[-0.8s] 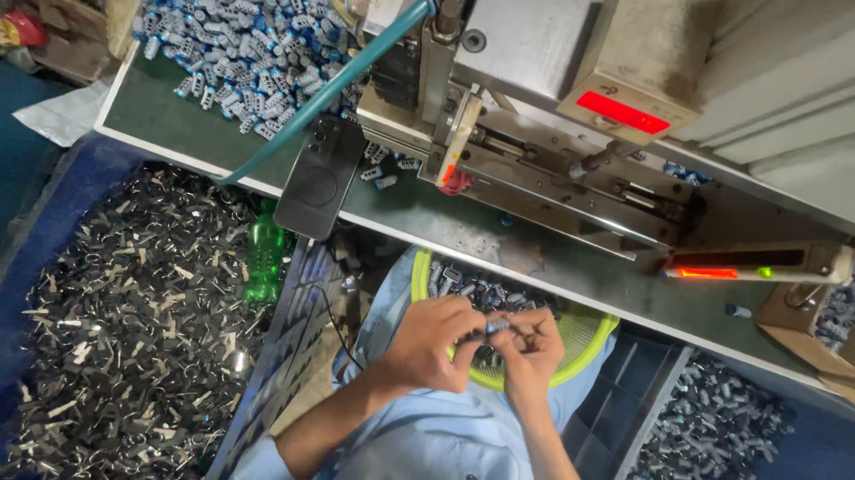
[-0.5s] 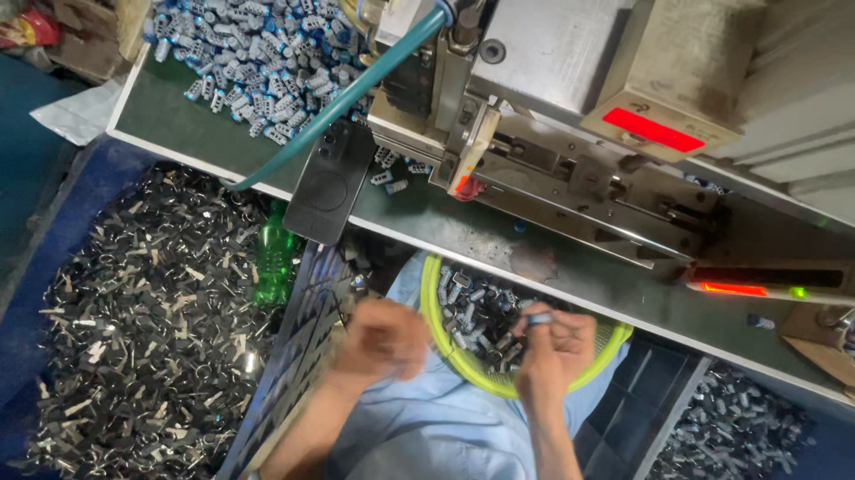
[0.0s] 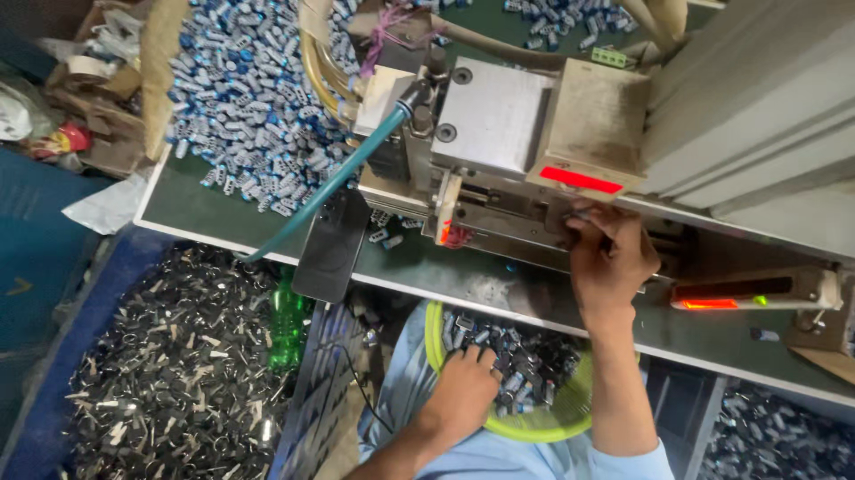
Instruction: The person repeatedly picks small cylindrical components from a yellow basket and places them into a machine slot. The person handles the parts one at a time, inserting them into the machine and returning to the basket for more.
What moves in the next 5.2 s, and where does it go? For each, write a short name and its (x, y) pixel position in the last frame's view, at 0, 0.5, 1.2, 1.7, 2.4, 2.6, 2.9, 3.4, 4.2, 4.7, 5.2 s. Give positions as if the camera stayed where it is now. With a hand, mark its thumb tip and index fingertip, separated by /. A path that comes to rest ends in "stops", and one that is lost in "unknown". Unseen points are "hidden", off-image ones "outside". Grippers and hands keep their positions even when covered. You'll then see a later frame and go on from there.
small grey and blue cylindrical component: hidden hidden hidden (523, 378) (512, 371) (514, 371) (592, 305) (577, 218) (573, 226) (573, 226) hidden
small grey and blue cylindrical component: hidden hidden hidden hidden hidden hidden hidden hidden (506, 382) (572, 372) hidden
left hand: (484, 396)/(490, 384) (479, 383)/(481, 378) (488, 354)/(491, 355) (486, 354)/(489, 357) (492, 380)/(496, 366) (486, 384)/(495, 375) (488, 386)/(488, 365) (462, 372)/(456, 348) (469, 424)/(485, 398) (474, 427)/(474, 423) (478, 369)/(482, 357)
right hand: (599, 210)/(598, 209) (547, 331)/(543, 326) (499, 407)/(492, 390) (534, 390)/(532, 359) (517, 377)/(531, 367) (514, 373)/(537, 368) (597, 301)/(630, 305) (589, 227)/(594, 232) (507, 386)/(525, 374) (564, 375)/(592, 369) (575, 261)/(571, 233)

